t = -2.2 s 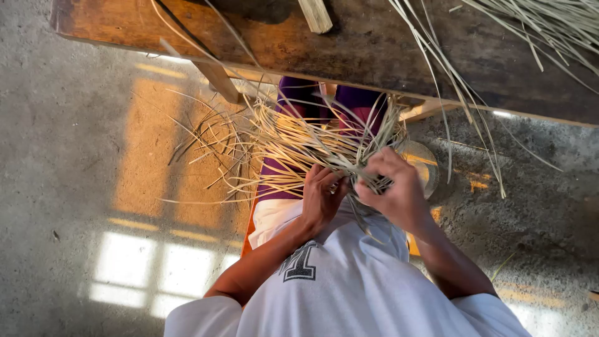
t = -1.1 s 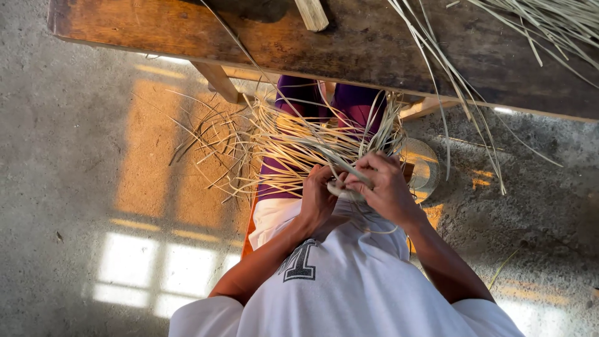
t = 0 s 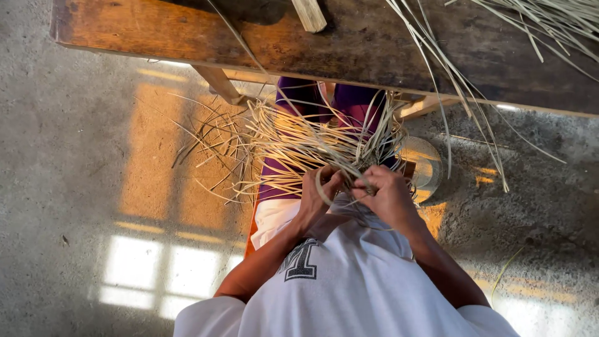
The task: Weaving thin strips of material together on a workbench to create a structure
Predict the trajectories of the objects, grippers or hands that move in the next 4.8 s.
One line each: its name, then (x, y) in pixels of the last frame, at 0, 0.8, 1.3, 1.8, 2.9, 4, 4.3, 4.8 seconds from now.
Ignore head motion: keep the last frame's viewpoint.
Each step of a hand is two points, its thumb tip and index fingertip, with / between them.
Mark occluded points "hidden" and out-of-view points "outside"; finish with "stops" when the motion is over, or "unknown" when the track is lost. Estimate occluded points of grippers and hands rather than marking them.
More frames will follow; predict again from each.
partly woven straw piece with long loose strands: (346, 163) (355, 167) (352, 162) (350, 162) (342, 157) (350, 153) (355, 153) (357, 153)
left hand: (346, 170)/(346, 185) (359, 173)/(347, 189) (351, 179)/(348, 181) (358, 178)/(351, 190) (355, 180)/(349, 188) (349, 180)/(348, 182) (343, 177)/(344, 180) (340, 183)/(340, 183)
right hand: (351, 189)/(356, 189) (359, 187)/(358, 193) (375, 210)/(387, 204) (354, 169)/(367, 180) (350, 155)/(346, 161) (346, 143)/(355, 152) (350, 156)/(350, 162) (341, 171)/(350, 176)

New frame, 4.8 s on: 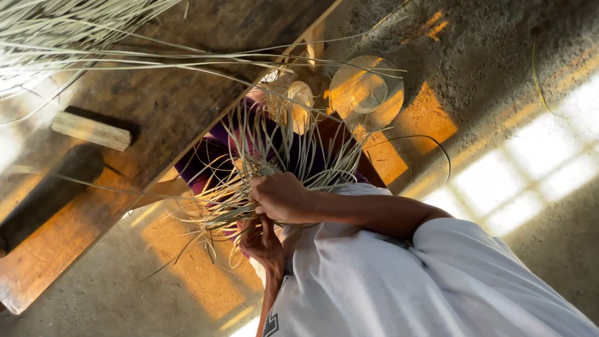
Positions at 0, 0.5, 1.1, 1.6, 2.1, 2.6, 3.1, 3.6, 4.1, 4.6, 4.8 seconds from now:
partly woven straw piece with long loose strands: (255, 180) (263, 182) (256, 185) (259, 193) (239, 200) (245, 194) (247, 197) (254, 191) (245, 193) stops
left hand: (266, 213)/(268, 211) (267, 216)/(271, 215) (267, 203)/(275, 206) (261, 202)/(272, 216) (266, 203)/(264, 207) (265, 205)/(263, 203) (267, 199)/(274, 209) (257, 205)/(269, 213) (273, 198)/(274, 208) (267, 202)/(273, 204) (268, 203)/(272, 208)
right hand: (254, 206)/(265, 203) (275, 216)/(277, 209) (271, 207)/(269, 195) (281, 204)/(287, 201) (223, 212)/(256, 216) (248, 198)/(266, 191) (269, 228)/(270, 219) (276, 192)/(298, 203) (229, 202)/(252, 204) (253, 196)/(271, 191) (242, 199)/(261, 192)

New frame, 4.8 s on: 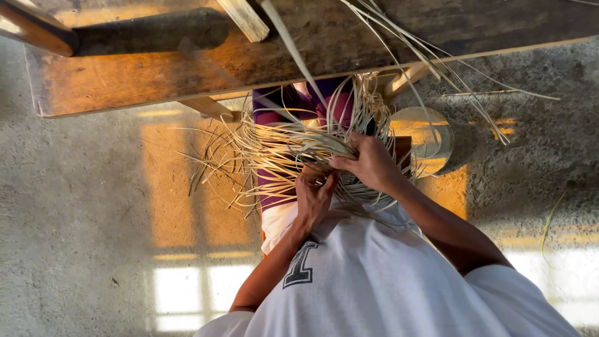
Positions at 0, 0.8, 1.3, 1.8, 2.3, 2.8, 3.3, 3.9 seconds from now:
partly woven straw piece with long loose strands: (329, 150) (340, 139) (329, 149) (333, 153) (339, 148) (327, 157) (330, 154) (334, 145)
left hand: (336, 174)/(336, 180) (344, 141)/(334, 151) (277, 111)/(271, 107) (215, 93)/(163, 90) (362, 176)/(364, 164) (328, 172)/(325, 167) (327, 165)/(321, 168) (339, 158)/(339, 171)
right hand: (330, 155)/(349, 160) (342, 175)/(357, 175) (357, 180)/(365, 190) (359, 184)/(367, 196) (408, 203)/(417, 209) (387, 187)/(402, 188) (334, 180)/(348, 185) (334, 178)/(345, 184)

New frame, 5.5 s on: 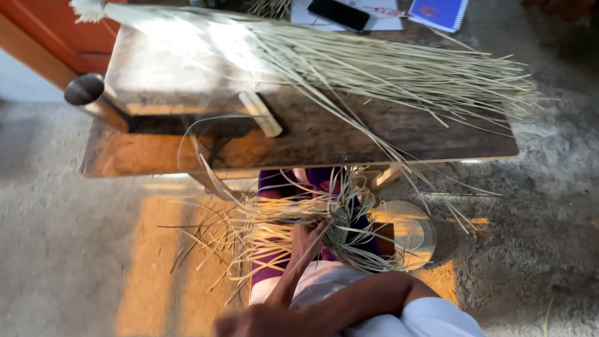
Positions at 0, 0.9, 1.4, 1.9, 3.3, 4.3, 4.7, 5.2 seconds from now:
partly woven straw piece with long loose strands: (332, 229) (324, 227) (323, 230) (321, 228) (331, 231) (322, 225) (322, 232) (317, 229)
left hand: (328, 219)/(321, 232) (302, 284)/(301, 289) (315, 245)/(314, 249) (312, 241)/(306, 243) (321, 244)/(322, 247) (319, 239)/(319, 245) stops
right hand: outside/(258, 336) (324, 250)/(334, 252) (323, 254)/(332, 255) (324, 247)/(330, 253) (373, 135)/(369, 134) (318, 234)/(325, 227) (320, 250)/(319, 246) (307, 230)/(310, 231)

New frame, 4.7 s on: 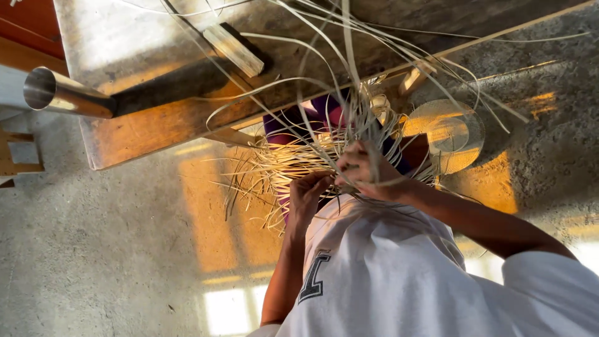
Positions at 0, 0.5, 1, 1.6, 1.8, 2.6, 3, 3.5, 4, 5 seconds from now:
left hand: (335, 177)/(337, 179) (334, 177)/(335, 179) (335, 176)/(337, 181) (337, 172)/(343, 180) (339, 173)/(343, 182) (335, 175)/(339, 179) (340, 177)/(341, 181) (339, 178)/(342, 182) (344, 172)/(344, 189) (345, 175)/(343, 189)
right hand: (338, 184)/(337, 180) (320, 166)/(324, 166) (333, 179)/(331, 171) (378, 164)/(378, 169) (341, 188)/(347, 181) (340, 183)/(342, 179) (329, 167)/(336, 166) (340, 173)/(343, 173) (350, 180)/(353, 186) (352, 183)/(355, 184)

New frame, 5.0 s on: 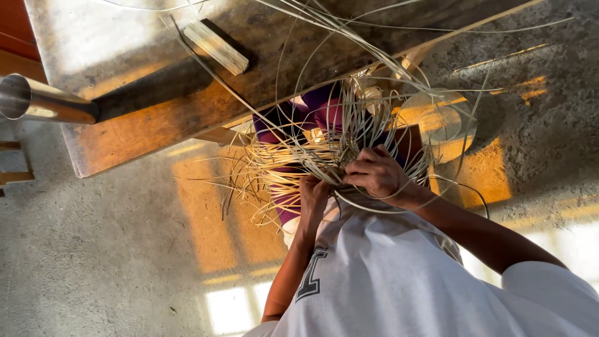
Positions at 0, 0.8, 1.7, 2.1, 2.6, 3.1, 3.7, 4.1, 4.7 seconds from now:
left hand: (337, 171)/(336, 185) (341, 178)/(337, 181) (339, 176)/(339, 184) (345, 176)/(338, 172) (332, 173)/(333, 165) (341, 165)/(331, 155) (285, 130)/(282, 125) unknown
right hand: (344, 179)/(347, 180) (327, 154)/(336, 157) (328, 212)/(339, 175) (372, 174)/(368, 175) (561, 73)/(556, 81) (347, 222)/(370, 210) (343, 191)/(361, 196) (335, 192)/(358, 200) (335, 188)/(349, 193)

